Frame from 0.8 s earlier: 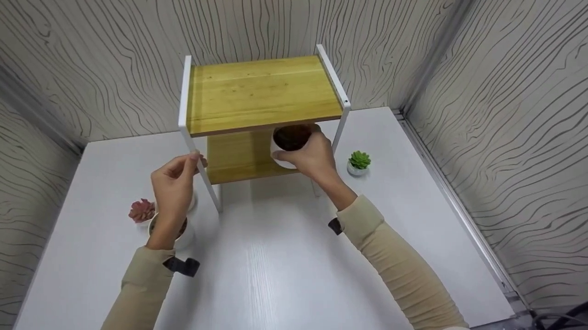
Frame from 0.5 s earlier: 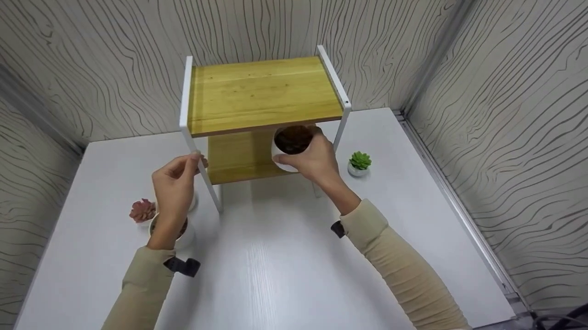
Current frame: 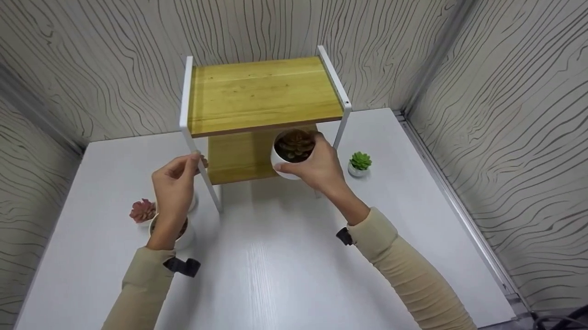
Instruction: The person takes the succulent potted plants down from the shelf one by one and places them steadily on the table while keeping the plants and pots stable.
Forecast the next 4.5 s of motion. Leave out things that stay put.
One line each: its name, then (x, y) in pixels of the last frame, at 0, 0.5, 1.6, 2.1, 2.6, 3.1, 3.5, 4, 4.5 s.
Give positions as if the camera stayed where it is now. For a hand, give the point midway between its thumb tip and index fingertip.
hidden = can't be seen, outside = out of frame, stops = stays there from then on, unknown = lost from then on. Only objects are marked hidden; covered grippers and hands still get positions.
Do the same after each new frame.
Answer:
brownish succulent in a round white pot: (293, 153) (295, 161) (312, 172) (325, 178) (342, 184) (359, 187) stops
right hand: (298, 156) (300, 165) (316, 178) (330, 184) (347, 189) (367, 192) stops

